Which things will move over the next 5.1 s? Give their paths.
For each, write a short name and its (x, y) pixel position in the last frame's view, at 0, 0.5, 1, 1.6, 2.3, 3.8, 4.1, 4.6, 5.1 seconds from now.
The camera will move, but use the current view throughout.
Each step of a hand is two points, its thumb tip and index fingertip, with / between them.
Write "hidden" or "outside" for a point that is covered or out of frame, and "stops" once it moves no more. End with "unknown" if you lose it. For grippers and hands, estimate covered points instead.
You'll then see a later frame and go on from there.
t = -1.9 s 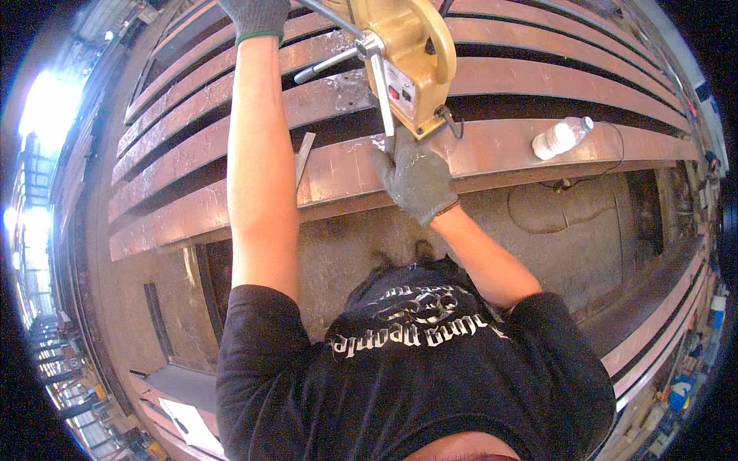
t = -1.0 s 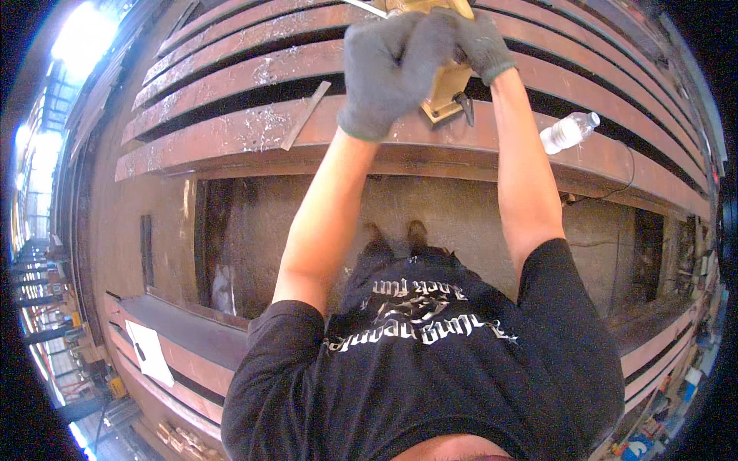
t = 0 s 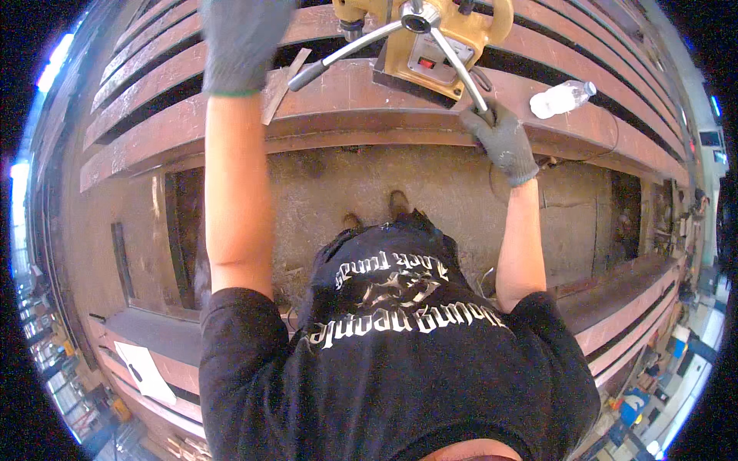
yellow magnetic drill press: (424, 31) (436, 35) (436, 33) (422, 36) (365, 3) (356, 31) (354, 13) outside (438, 16)
flat metal strip: (287, 85) (289, 71) (334, 94) (277, 84) (282, 93) hidden hidden (276, 93) (276, 93)
left hand: outside (293, 97)/(285, 88) (310, 104)/(316, 95) (274, 106)/(265, 102) (266, 136)/(246, 130) (572, 91)/(512, 61) (560, 112)/(516, 76) (541, 116)/(532, 71) (334, 148)/(326, 125)
right hand: (464, 116)/(474, 117) (394, 92)/(400, 101) (398, 94)/(403, 103) (387, 95)/(396, 98) (361, 101)/(370, 107) (330, 133)/(332, 127) (314, 131)/(315, 113) (340, 113)/(348, 119) (414, 106)/(421, 116)

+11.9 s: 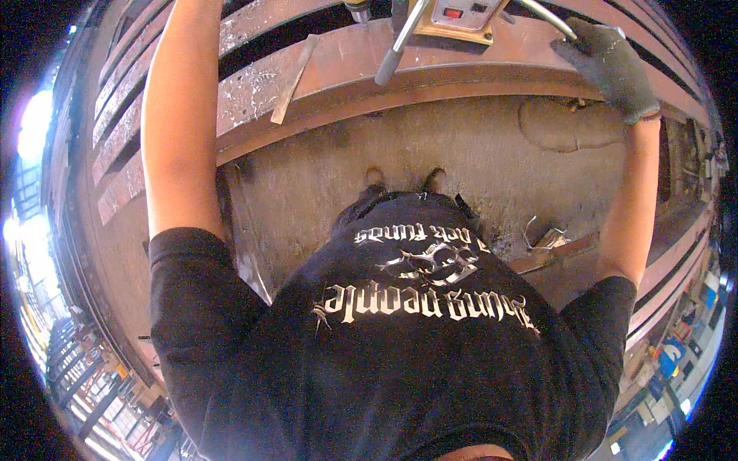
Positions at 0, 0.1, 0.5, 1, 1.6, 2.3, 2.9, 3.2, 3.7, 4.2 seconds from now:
yellow magnetic drill press: (450, 12) (445, 4) outside outside outside outside outside outside stops
right hand: (559, 42)/(567, 27) (558, 42)/(567, 26) (558, 44)/(568, 28) (544, 45)/(557, 35) (549, 40)/(562, 29) (566, 34)/(577, 25) (521, 55)/(533, 56) (428, 57)/(434, 63) (466, 57)/(475, 66) (360, 54)/(361, 73)

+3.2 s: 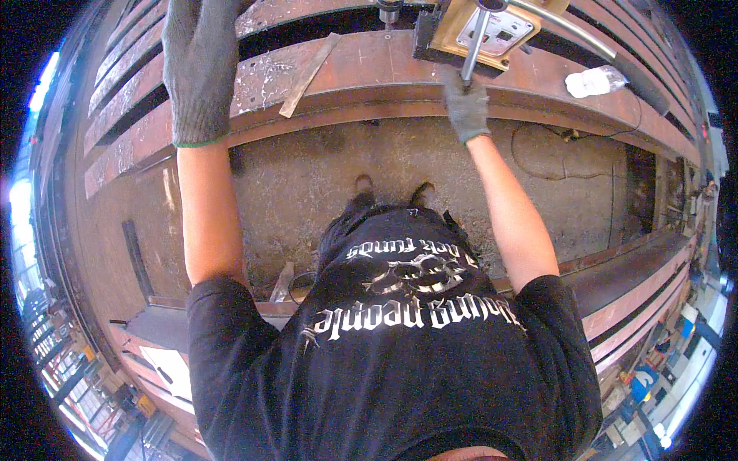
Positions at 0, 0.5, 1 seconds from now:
left hand: outside (268, 15)/(278, 16) (377, 58)/(370, 36)
right hand: (443, 72)/(447, 79) (480, 78)/(486, 88) (381, 59)/(378, 79)

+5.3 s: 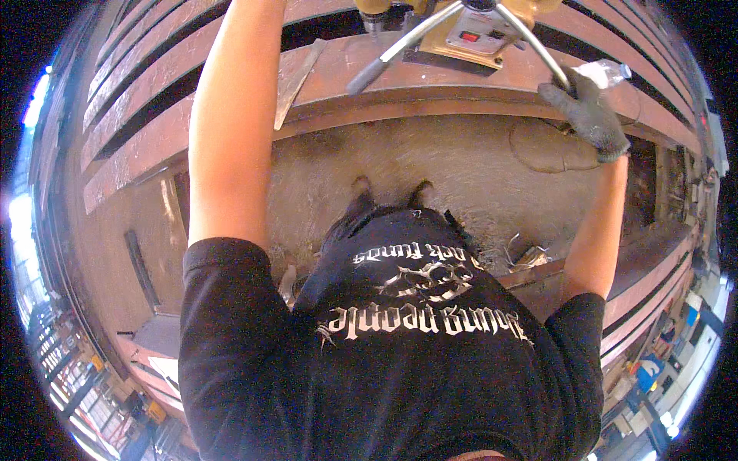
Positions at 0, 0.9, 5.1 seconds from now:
right hand: (548, 84)/(558, 89) (569, 37)/(516, 34) outside

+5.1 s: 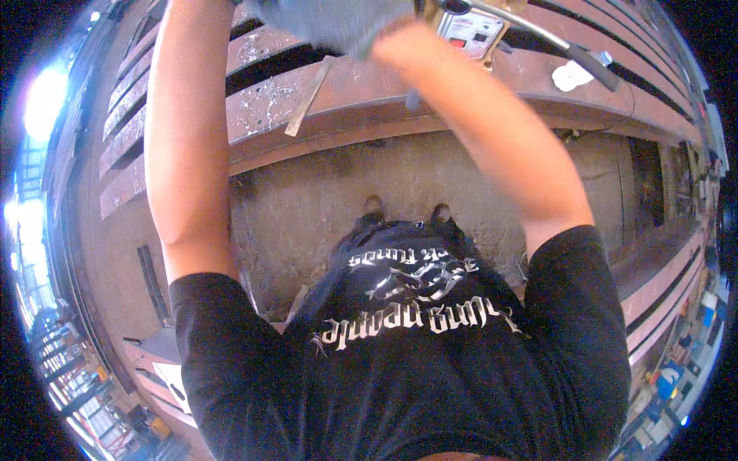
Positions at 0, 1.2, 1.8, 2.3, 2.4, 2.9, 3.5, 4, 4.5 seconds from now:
yellow magnetic drill press: hidden (472, 12) (467, 12) (456, 13) (455, 13) (457, 15) outside outside (442, 3)
plastic bottle of white coolant: (579, 73) (539, 113) (437, 168) (418, 165) (414, 165) (414, 168) (472, 174) (464, 170) (419, 169)
right hand: outside (540, 98)/(547, 89) (411, 151)/(409, 159) (398, 144)/(395, 155) (396, 145)/(394, 156) (396, 148)/(398, 162) (407, 153)/(403, 156) (409, 154)/(410, 162) (405, 149)/(403, 165)

